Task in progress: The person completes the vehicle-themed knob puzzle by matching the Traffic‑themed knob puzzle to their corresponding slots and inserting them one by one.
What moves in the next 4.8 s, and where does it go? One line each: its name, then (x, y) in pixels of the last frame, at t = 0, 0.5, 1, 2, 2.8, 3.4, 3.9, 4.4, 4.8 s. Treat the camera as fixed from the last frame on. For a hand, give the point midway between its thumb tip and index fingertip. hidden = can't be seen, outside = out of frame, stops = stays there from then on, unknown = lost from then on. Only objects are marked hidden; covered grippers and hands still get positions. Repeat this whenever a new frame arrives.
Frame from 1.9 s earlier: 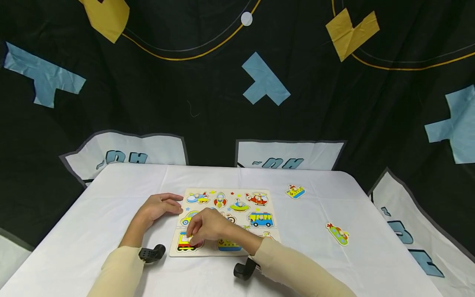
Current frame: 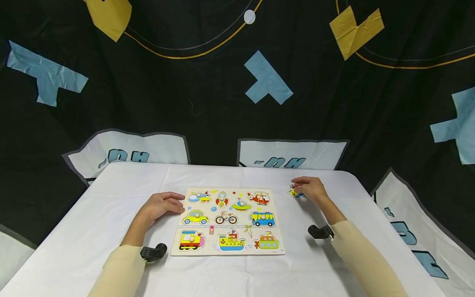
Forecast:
yellow and blue ship puzzle piece: (296, 192) (296, 192) (296, 193) (296, 193) (294, 194) (278, 201) (260, 211) (242, 228) (232, 238)
right hand: (287, 184) (290, 186) (290, 188) (291, 189) (287, 189) (271, 198) (254, 208) (236, 225) (226, 234)

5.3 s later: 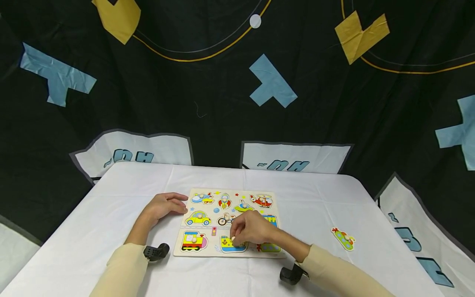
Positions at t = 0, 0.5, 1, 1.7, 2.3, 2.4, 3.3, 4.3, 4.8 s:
green and yellow submarine puzzle piece: (343, 239) (343, 239) (343, 239) (343, 239) (343, 239) (343, 239) (343, 239) (343, 239) (337, 230)
right hand: (228, 241) (227, 241) (228, 241) (253, 218) (291, 206) (297, 207) (334, 230) (338, 236) (333, 229)

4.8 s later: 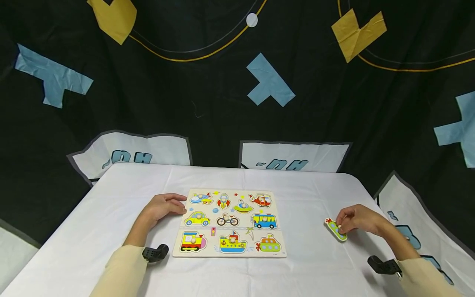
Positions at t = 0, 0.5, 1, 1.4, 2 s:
green and yellow submarine puzzle piece: (336, 229) (319, 221) (297, 224) (280, 235) (270, 245)
right hand: (332, 228) (314, 220) (291, 222) (275, 231) (265, 240)

